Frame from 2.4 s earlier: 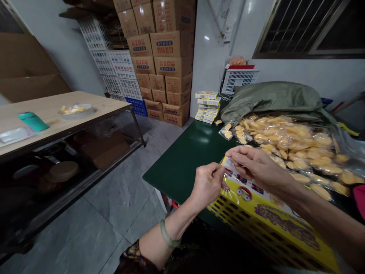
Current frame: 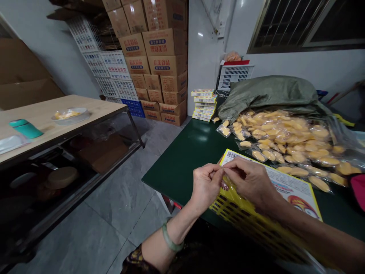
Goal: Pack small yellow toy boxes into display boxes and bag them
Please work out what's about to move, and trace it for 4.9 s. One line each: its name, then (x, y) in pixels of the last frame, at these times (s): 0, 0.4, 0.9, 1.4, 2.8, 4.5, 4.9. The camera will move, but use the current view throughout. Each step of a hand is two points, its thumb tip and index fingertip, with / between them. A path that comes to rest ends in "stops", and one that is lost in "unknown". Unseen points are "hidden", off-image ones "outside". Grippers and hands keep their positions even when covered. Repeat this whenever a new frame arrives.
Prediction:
strip of clear tape: (225, 181) (224, 181) (225, 180) (225, 181) (223, 174) (236, 181) (238, 182)
left hand: (227, 169)/(228, 175) (226, 168)/(228, 173) (228, 168)/(229, 173) (226, 171)/(228, 175) (227, 165)/(225, 174) (228, 163)/(224, 168) (228, 163)/(223, 167)

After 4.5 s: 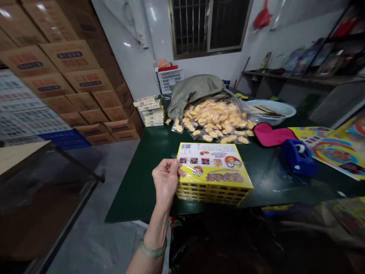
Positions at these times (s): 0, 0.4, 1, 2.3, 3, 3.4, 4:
bundle of yellow toy boxes: (212, 174) (212, 174) (212, 174) (213, 165) (214, 168) (217, 159) (206, 163)
strip of clear tape: (191, 170) (193, 171) (213, 162) (213, 156) hidden hidden hidden
left hand: (179, 160)/(179, 165) (180, 159)/(179, 164) (180, 158)/(179, 161) (183, 153)/(180, 160) (192, 166)/(194, 157) (173, 145)/(190, 151) (162, 141)/(164, 141)

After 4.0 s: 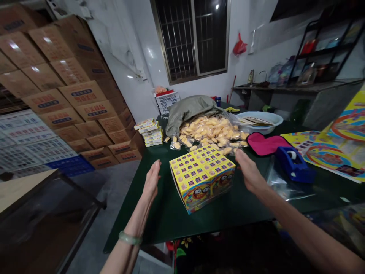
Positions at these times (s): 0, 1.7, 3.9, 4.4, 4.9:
bundle of yellow toy boxes: (202, 178) (193, 173) (243, 167) outside outside
left hand: (159, 161)/(161, 160) (167, 166)/(172, 167) unknown
right hand: (234, 151)/(232, 150) (224, 181)/(226, 166) (272, 189)/(261, 187) outside outside

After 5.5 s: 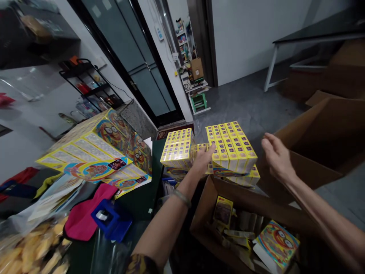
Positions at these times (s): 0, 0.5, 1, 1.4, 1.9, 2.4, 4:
bundle of yellow toy boxes: (230, 148) (230, 153) outside hidden hidden hidden (230, 218)
left hand: (214, 145)/(215, 149) (215, 170)/(216, 164) unknown
right hand: (261, 143)/(258, 137) (254, 152)/(233, 154) unknown

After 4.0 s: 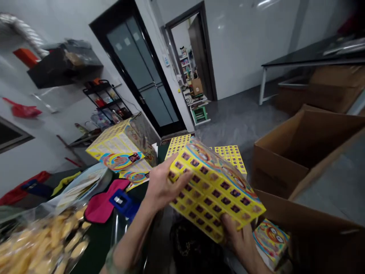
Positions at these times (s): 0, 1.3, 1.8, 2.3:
bundle of yellow toy boxes: (214, 189) (207, 143) (202, 146) (200, 151)
left hand: (189, 171)/(184, 160) (207, 143)/(200, 142) (205, 149)/(201, 145) (170, 169)/(172, 169)

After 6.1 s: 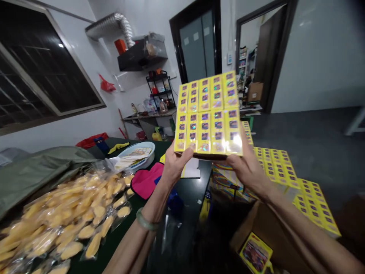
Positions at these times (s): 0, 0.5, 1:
bundle of yellow toy boxes: (208, 116) (307, 125) (281, 145)
left hand: (191, 148)/(190, 136) (293, 137)/(283, 130) (281, 157)/(275, 145)
right hand: (244, 157)/(251, 115) (339, 144)/(327, 130) (306, 160)/(309, 148)

